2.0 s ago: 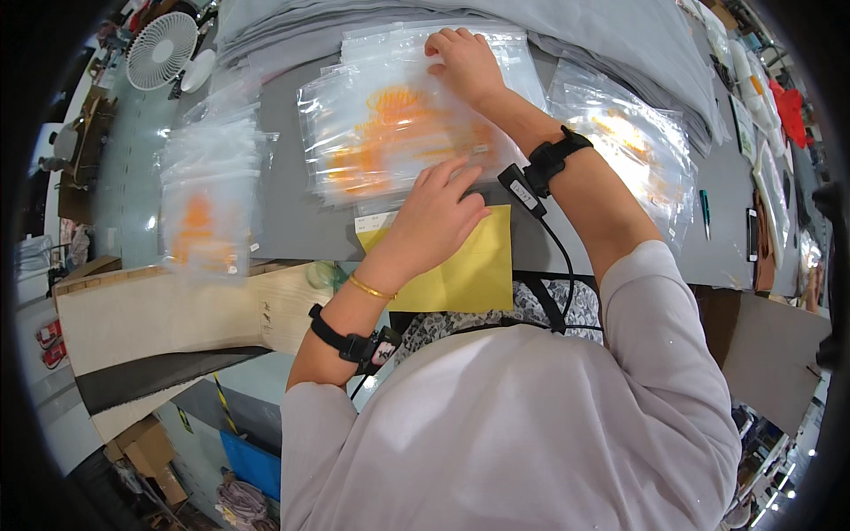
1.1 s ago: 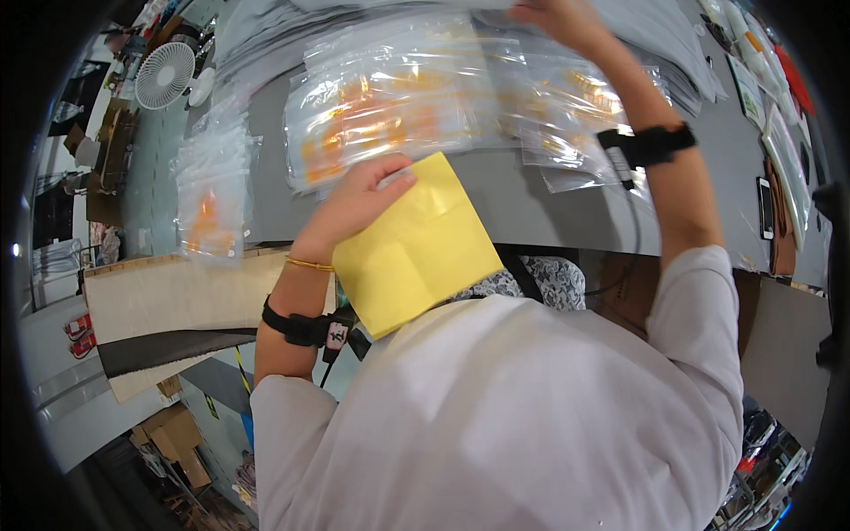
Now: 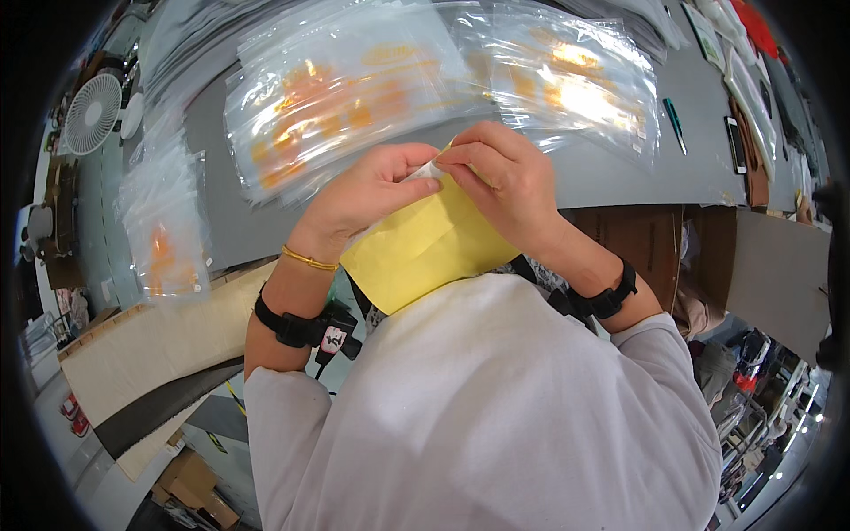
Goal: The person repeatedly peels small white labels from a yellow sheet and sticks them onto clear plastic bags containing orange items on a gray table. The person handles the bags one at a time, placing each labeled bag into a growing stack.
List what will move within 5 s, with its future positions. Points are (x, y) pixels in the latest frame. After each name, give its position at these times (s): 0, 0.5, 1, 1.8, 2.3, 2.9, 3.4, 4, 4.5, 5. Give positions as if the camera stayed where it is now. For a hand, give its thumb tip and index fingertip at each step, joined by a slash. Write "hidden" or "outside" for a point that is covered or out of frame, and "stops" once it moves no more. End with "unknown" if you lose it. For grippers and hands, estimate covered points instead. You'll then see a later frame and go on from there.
yellow label sheet: (425, 236) (462, 209) (463, 209) (399, 225) (430, 200) (421, 224) (384, 210) (395, 229) (394, 227) (383, 249)
clear bag with orange print: (339, 101) (339, 101) (339, 101) (323, 58) (564, 69) (564, 69) (564, 69) (564, 69) (564, 69) hidden
clear bag with orange print: hidden hidden hidden hidden (321, 106) (321, 106) (321, 106) (321, 106) (324, 112) (390, 70)
small white label: (436, 167) (493, 87) hidden hidden hidden hidden hidden hidden hidden hidden
small white label: hidden hidden hidden hidden hidden (416, 149) (427, 82) (401, 115) (406, 113) hidden
left hand: (441, 184)/(458, 172) (467, 152)/(466, 141) (468, 158)/(470, 143) (386, 178)/(381, 170) (419, 149)/(411, 145) (427, 165)/(433, 145) (379, 175)/(364, 169) (408, 182)/(397, 170) (416, 182)/(404, 171) (388, 215)/(373, 211)
right hand: (450, 170)/(449, 162) (497, 83)/(496, 82) (487, 114)/(492, 112) outside (508, 67)/(506, 20) (434, 148)/(437, 133) (443, 89)/(447, 90) (409, 117)/(417, 115) (359, 41)/(360, 21) outside

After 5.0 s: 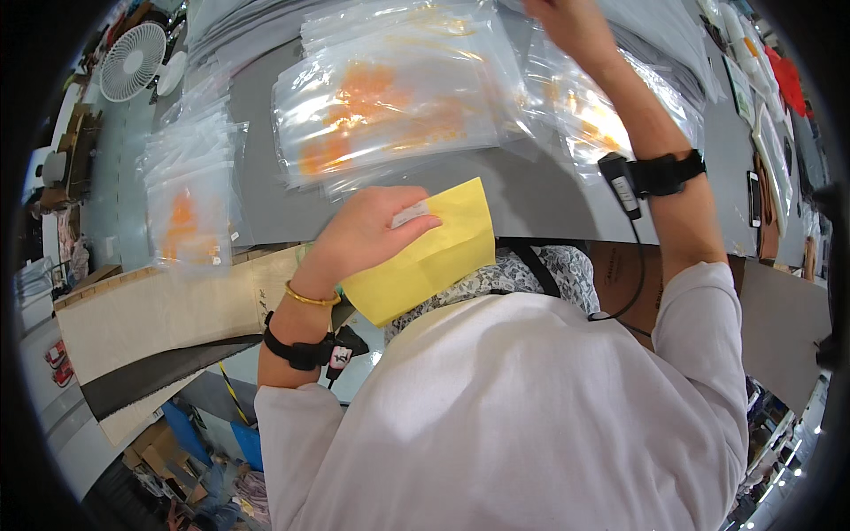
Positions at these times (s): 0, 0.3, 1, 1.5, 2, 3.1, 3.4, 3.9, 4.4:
yellow label sheet: (422, 252) (445, 234) (455, 237) (458, 233) (458, 238) (448, 226) (481, 207) (455, 237) (444, 228)
clear bag with orange print: (458, 80) (587, 91) (607, 107) (607, 107) (607, 107) hidden hidden hidden hidden
clear bag with orange print: hidden (373, 113) (373, 113) (373, 113) (373, 113) (558, 91) (609, 109) stops
small white label: hidden hidden (471, 184) (461, 132) (458, 139) hidden hidden hidden hidden
small white label: hidden hidden hidden hidden hidden hidden hidden (456, 171) (468, 116)
left hand: (433, 220)/(417, 214) (447, 193)/(435, 193) (464, 196)/(467, 191) (437, 194)/(441, 183) (445, 196)/(445, 186) (426, 187)/(422, 180) (466, 177)/(468, 170) (455, 186)/(466, 172) (445, 189)/(441, 183)
right hand: outside (607, 44)/(619, 32) (481, 186)/(485, 178) (465, 125)/(466, 128) (467, 137)/(476, 130) (562, 29)/(558, 22) (583, 91)/(582, 76) (470, 177)/(475, 168) (474, 113)/(480, 116)

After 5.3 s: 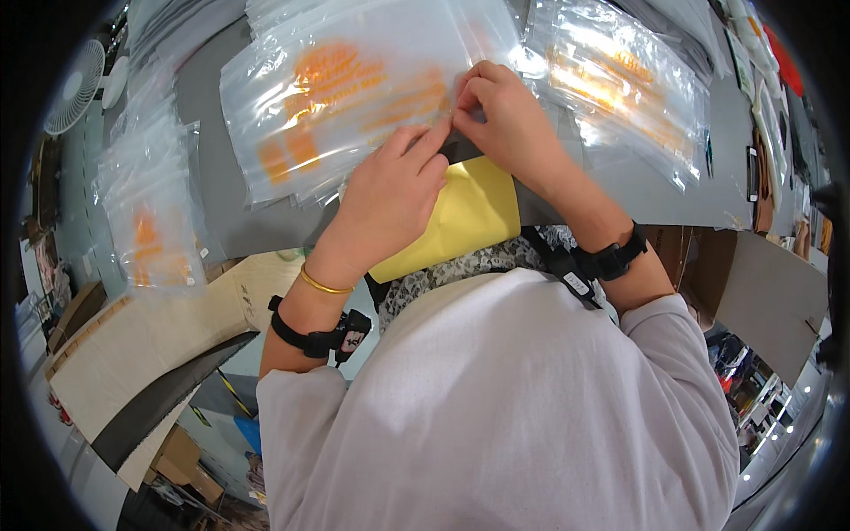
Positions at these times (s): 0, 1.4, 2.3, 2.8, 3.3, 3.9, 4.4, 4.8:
yellow label sheet: (449, 218) (571, 215) (431, 262) (350, 244) (416, 245) (451, 240) (468, 207) (476, 206)
clear bag with orange print: (343, 96) (568, 74) hidden hidden hidden hidden hidden hidden
stack of labeled clear bags: (622, 90) (590, 79) (110, 206) (149, 218) stops
small white label: hidden hidden hidden hidden (401, 202) (456, 187) (451, 96) (450, 106)
left hand: (437, 184)/(434, 171) (581, 198)/(581, 186) (407, 269)/(398, 264) (337, 255)/(335, 253) (411, 222)/(427, 193) (454, 189)/(467, 171) (444, 170)/(442, 159) (450, 178)/(451, 165)
right hand: (457, 115)/(467, 108) (614, 66)/(617, 21) (86, 123)/(85, 97) (156, 207)/(152, 173) (434, 186)/(408, 168) (469, 179)/(470, 171) (457, 86)/(459, 87) (461, 98)/(465, 101)

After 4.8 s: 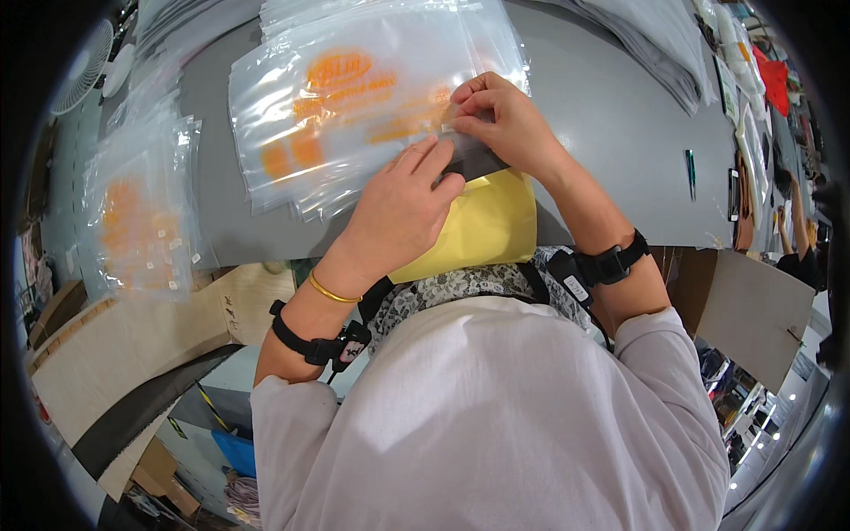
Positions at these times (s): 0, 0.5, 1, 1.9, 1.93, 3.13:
yellow label sheet: (467, 226) (465, 228) (461, 224) (477, 222) (478, 219) (457, 259)
clear bag with orange print: (351, 101) (357, 102) (366, 93) (565, 69) stops
small white label: (448, 127) (452, 123) (520, 117) (642, 123) (654, 134) (654, 134)
left hand: (443, 198)/(446, 185) (445, 199)/(441, 191) (436, 200)/(433, 192) (457, 194)/(446, 185) (455, 195)/(440, 187) (457, 155)/(467, 174)
right hand: (458, 120)/(461, 123) (453, 72)/(476, 64) (450, 61)/(464, 64) (630, 64)/(638, 62) (629, 65)/(638, 60) (482, 180)/(491, 166)

